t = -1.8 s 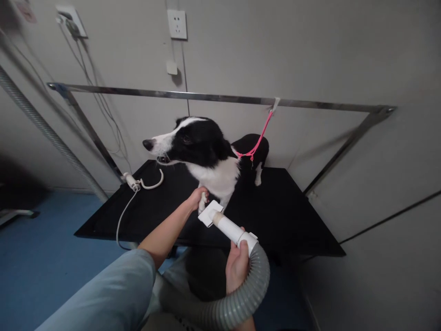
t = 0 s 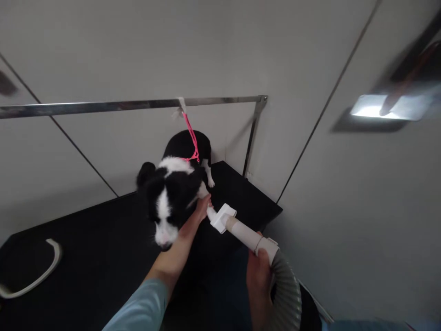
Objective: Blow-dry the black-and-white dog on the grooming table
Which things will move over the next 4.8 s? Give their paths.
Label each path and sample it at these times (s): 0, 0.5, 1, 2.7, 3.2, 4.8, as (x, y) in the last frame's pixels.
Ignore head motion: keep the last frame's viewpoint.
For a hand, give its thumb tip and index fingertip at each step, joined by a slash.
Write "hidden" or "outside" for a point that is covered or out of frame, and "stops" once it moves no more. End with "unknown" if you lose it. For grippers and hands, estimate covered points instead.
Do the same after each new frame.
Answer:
white dryer nozzle with grey hose: hidden (216, 252) (214, 253) (207, 281) (176, 265) (152, 312)
black-and-white dog: hidden hidden hidden (117, 241) (115, 242) (115, 209)

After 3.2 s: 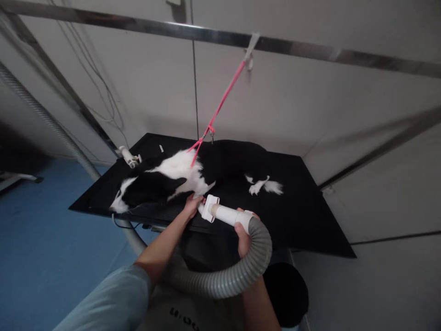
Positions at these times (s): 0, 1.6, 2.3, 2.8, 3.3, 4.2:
white dryer nozzle with grey hose: (227, 215) (215, 233) (208, 242) (204, 244) (213, 240) (232, 239)
black-and-white dog: (192, 169) (204, 146) (229, 140) (233, 139) (242, 144) (258, 153)
left hand: (204, 196)/(201, 195) (204, 179)/(197, 188) (225, 187)/(221, 191) (227, 193)/(223, 195) unknown
right hand: (237, 223)/(245, 212) (214, 262)/(223, 235) (199, 271)/(195, 268) (190, 279)/(187, 271) (200, 274)/(197, 269) (219, 276)/(220, 253)

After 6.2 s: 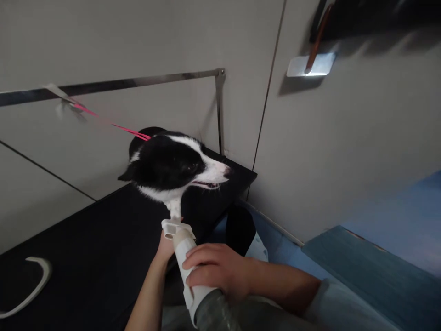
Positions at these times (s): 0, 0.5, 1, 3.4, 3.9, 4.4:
white dryer nozzle with grey hose: (189, 260) (182, 261) (195, 250) (162, 202) (165, 199) (155, 215)
black-and-white dog: hidden hidden (173, 166) (98, 210) stops
right hand: (193, 302)/(183, 289) (181, 307)/(164, 276) (202, 296)/(191, 266) (161, 218)/(157, 218) (163, 215)/(158, 215) (160, 225)/(153, 222)

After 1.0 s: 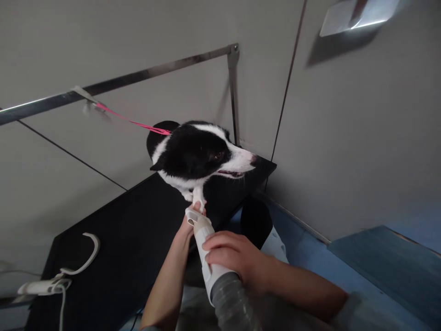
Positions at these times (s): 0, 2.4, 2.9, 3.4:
white dryer nozzle with grey hose: (206, 245) (179, 194) (182, 191) (172, 206)
black-and-white dog: (186, 159) (123, 202) stops
left hand: (202, 200)/(204, 204) (146, 261)/(156, 261) unknown
right hand: (213, 292)/(202, 260) (179, 208)/(175, 208) (181, 206)/(176, 206) (177, 215)/(171, 213)

